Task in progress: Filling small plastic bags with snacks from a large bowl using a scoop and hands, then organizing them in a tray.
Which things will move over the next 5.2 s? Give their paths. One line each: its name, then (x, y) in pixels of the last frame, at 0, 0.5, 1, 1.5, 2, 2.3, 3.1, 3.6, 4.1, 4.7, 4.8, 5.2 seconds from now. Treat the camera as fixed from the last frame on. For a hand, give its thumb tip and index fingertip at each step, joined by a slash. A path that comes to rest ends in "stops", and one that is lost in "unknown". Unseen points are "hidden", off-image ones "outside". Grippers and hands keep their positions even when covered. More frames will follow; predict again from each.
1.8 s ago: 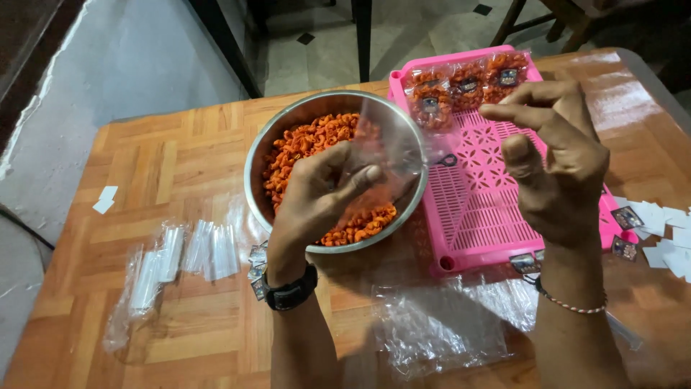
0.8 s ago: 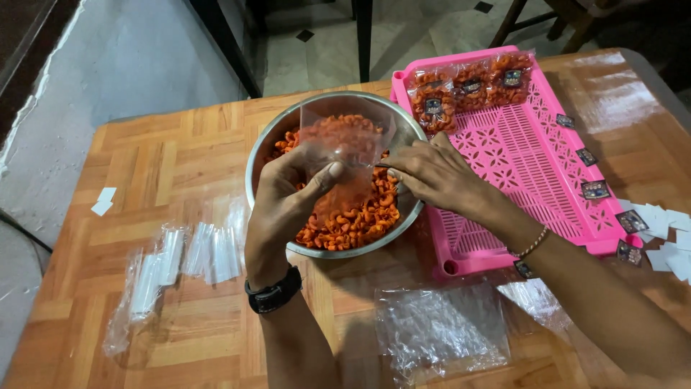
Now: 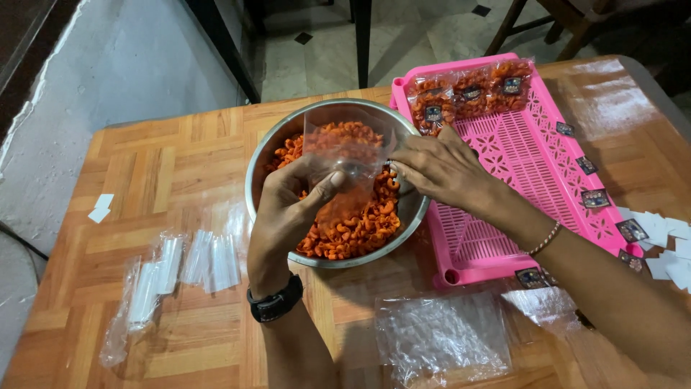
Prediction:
small clear plastic bag: (343, 160) (336, 159) (322, 159) (332, 158) (332, 160) (333, 160) (342, 156) stops
black plastic measuring scoop: (389, 162) (396, 140) (386, 134) (382, 139) (415, 174) (408, 149) (401, 143) (414, 167) (421, 160) (425, 151) (428, 151) (434, 157)
left hand: (349, 173)/(351, 175) (343, 171)/(345, 173) (324, 171)/(331, 174) (335, 171)/(338, 171) (337, 171)/(341, 175) (337, 170)/(342, 174) (341, 169)/(347, 169) stops
right hand: (405, 170)/(392, 156) (410, 150)/(410, 146) (402, 146)/(393, 131) (391, 150)/(389, 146) (432, 177)/(434, 174) (421, 157)/(421, 149) (401, 149)/(403, 147) (410, 189)/(420, 190) (418, 181)/(421, 186) (411, 171)/(424, 173) (407, 174)/(420, 178) (413, 166)/(427, 175)

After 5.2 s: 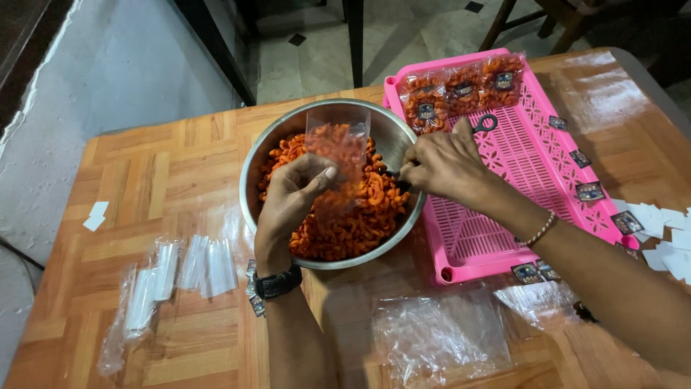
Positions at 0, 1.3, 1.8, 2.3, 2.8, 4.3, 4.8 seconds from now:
black plastic measuring scoop: (426, 157) (419, 157) (415, 158) (411, 168) (412, 172) (437, 79) (406, 100)
right hand: (406, 166)/(420, 174) (389, 177)/(407, 176) (392, 175)/(416, 188) (382, 187)/(392, 196) (380, 186)/(391, 197) (451, 64)/(439, 76) (410, 97)/(402, 96)

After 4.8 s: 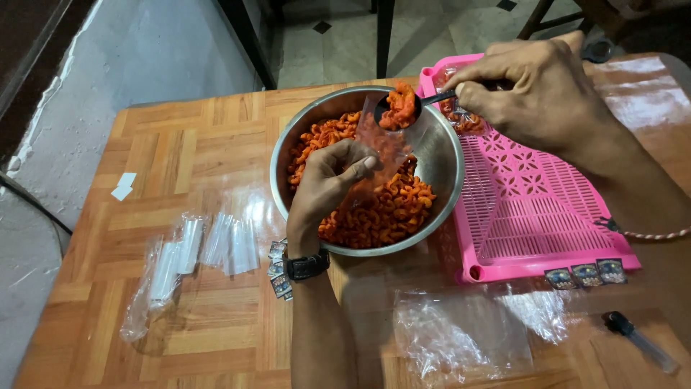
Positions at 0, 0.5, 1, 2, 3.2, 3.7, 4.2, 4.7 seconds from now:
small clear plastic bag: (378, 151) (384, 146) (381, 154) (378, 135) (389, 133) (382, 136) (370, 131) (368, 128)
black plastic measuring scoop: (453, 92) (441, 99) (442, 113) (455, 80) (470, 101) (525, 57) (455, 144) (437, 119)
left hand: (375, 160)/(376, 164) (377, 166)/(382, 161) (376, 163)/(381, 154) (400, 191)/(400, 153) (395, 179)/(398, 166) (390, 175)/(392, 156) (394, 163)/(390, 156) (394, 164)/(394, 157)
right hand: (458, 89)/(448, 87) (424, 130)/(421, 110) (412, 137)/(429, 135) (404, 101)/(426, 105) (422, 121)/(439, 113) (528, 49)/(515, 45) (447, 158)/(446, 154) (430, 142)/(423, 129)

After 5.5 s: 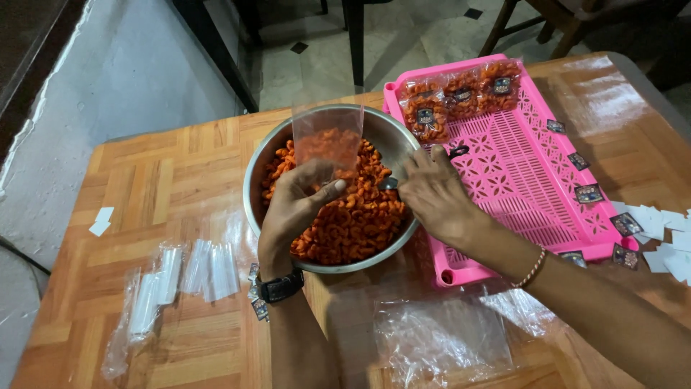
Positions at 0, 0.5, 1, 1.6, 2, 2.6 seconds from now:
black plastic measuring scoop: (418, 171) (418, 172) (421, 168) (423, 160) (428, 159) (427, 164)
right hand: (410, 198)/(413, 195) (397, 199)/(413, 196) (378, 212)/(409, 198) (384, 205)/(401, 201) (386, 209)/(395, 197) (385, 205)/(393, 208)

